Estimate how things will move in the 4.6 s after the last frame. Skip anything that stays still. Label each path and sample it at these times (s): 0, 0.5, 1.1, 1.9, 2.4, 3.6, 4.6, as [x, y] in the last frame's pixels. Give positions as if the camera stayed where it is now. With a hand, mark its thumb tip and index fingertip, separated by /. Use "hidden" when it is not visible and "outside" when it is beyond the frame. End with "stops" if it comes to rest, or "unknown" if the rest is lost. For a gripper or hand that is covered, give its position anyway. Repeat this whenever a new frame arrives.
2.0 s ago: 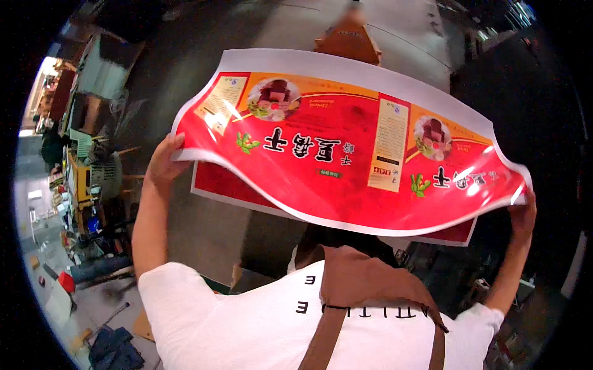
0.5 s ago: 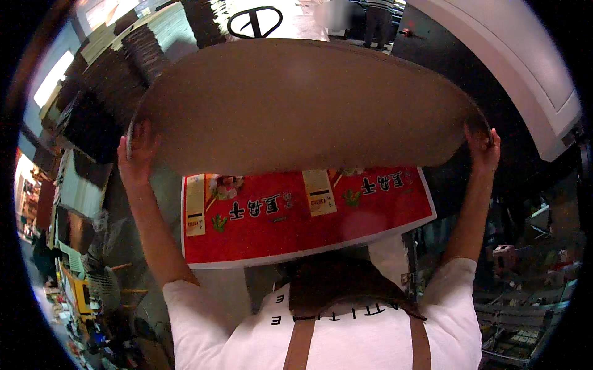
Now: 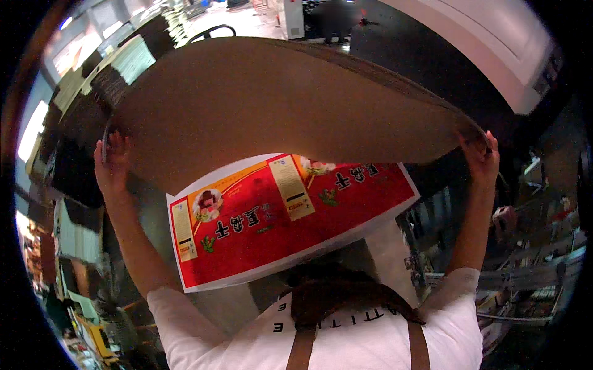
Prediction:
batch of red printed packaging sheets: [283, 104] [467, 246] [450, 265] [476, 195] [485, 163] hidden hidden
batch of red printed packaging sheets: [278, 203] [278, 203] [278, 203] [278, 203] [278, 203] [287, 194] [269, 200]
left hand: [102, 143]/[108, 136] outside [487, 221]/[476, 211] [498, 158]/[493, 161] [500, 144]/[497, 143] [354, 217]/[353, 205] [216, 287]/[221, 274]
right hand: [488, 131]/[480, 128] [519, 258]/[514, 256] [468, 249]/[465, 252] [494, 188]/[495, 186] [503, 181]/[500, 185] [397, 186]/[399, 185] [403, 168]/[397, 173]

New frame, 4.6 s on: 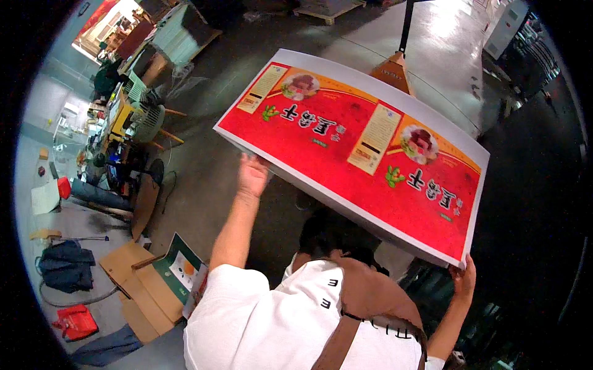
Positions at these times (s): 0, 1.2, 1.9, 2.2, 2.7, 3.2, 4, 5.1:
batch of red printed packaging sheets: [361, 141] [343, 101] [356, 125] [356, 120] [396, 81] [444, 167] outside outside
left hand: [243, 153]/[258, 148] [236, 86]/[244, 90] [269, 45]/[278, 50] [215, 33]/[222, 31] [233, 2]/[237, 3] outside outside outside
right hand: [470, 254]/[462, 251] [490, 199]/[481, 207] [504, 165]/[496, 162] [528, 247]/[526, 233] [520, 271]/[521, 254] [455, 363]/[457, 353] outside/[331, 369] outside

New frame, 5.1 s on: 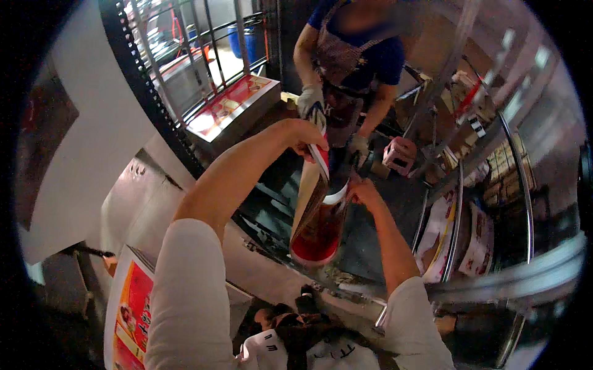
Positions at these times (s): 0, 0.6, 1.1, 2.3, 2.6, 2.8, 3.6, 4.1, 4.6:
batch of red printed packaging sheets: [320, 227] [192, 158] stops
batch of red printed packaging sheets: [132, 310] [132, 310] [132, 345] [126, 356] [121, 361] [116, 364] [125, 358] [102, 356] [110, 354]
left hand: [328, 150]/[319, 159] [298, 198]/[298, 193] [183, 342]/[173, 331] outside outside outside outside/[97, 368] unknown
right hand: [350, 189]/[351, 192] [356, 181]/[356, 191] [194, 296]/[198, 293] [171, 289]/[177, 291] [160, 289]/[169, 290] [145, 295]/[159, 295] [96, 287]/[100, 285] [147, 285]/[141, 277] [170, 287]/[164, 285]

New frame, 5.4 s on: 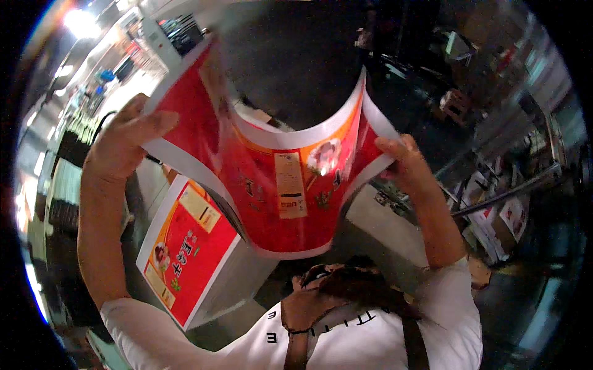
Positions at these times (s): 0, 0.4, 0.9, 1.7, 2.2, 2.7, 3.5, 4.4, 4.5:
batch of red printed packaging sheets: [283, 190] [361, 203] [387, 157] [401, 111] [401, 94] hidden hidden hidden hidden
batch of red printed packaging sheets: [190, 222] [190, 222] [190, 222] [190, 222] [190, 222] [190, 222] [168, 157] [125, 214] [127, 215]
left hand: [164, 113]/[173, 99] [365, 141]/[343, 133] [398, 115]/[388, 121] [389, 82]/[385, 82] [389, 55]/[388, 59] [309, 140]/[311, 128] unknown
right hand: [382, 139]/[377, 141] [395, 157]/[391, 157] [425, 133]/[421, 140] [413, 83]/[412, 87] [429, 77]/[429, 80] [357, 135]/[355, 139] [293, 148]/[296, 147] [282, 119]/[282, 126] [284, 117]/[284, 125]

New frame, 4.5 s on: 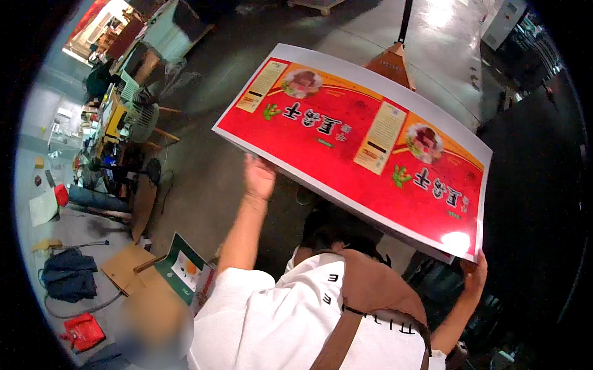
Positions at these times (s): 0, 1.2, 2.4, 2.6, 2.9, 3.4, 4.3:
batch of red printed packaging sheets: [363, 137] [316, 52] [315, 100] [331, 100] [361, 95] [347, 129] [307, 173]
left hand: [250, 155]/[267, 148] [213, 111]/[217, 121] [197, 62]/[203, 63] [201, 47]/[206, 44] [217, 38]/[225, 35] [252, 44]/[264, 44] [213, 156]/[216, 163]
right hand: [480, 248]/[472, 243] [501, 199]/[494, 202] [514, 257]/[511, 242] [516, 247]/[513, 241] [506, 236]/[504, 223] [484, 208]/[480, 200] [446, 296]/[444, 292]

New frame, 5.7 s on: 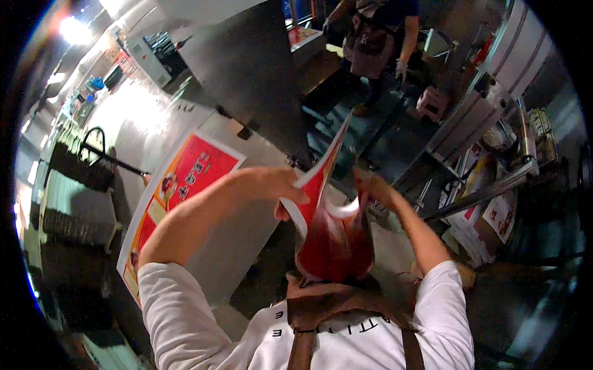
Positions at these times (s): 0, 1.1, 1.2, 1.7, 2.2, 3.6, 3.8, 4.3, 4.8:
batch of red printed packaging sheets: [334, 239] [344, 304] [363, 188] [323, 73] hidden hidden hidden hidden hidden
batch of red printed packaging sheets: [176, 194] [176, 194] [176, 194] [176, 194] [112, 264] [148, 187] [153, 188] [150, 179] [140, 166]
left hand: [306, 203]/[291, 211] [333, 216]/[327, 227] [346, 110]/[343, 120] [327, 173]/[327, 167] [207, 275]/[201, 262] [188, 215]/[193, 209] [189, 212]/[195, 206] [188, 212]/[195, 207] [167, 201]/[178, 191]
right hand: [359, 182]/[358, 186] [385, 241]/[393, 231] [396, 148]/[400, 149] [374, 144]/[370, 150] [239, 223]/[243, 219] [257, 136]/[262, 140] [260, 135]/[267, 138] [257, 133]/[262, 134] [233, 100]/[235, 106]

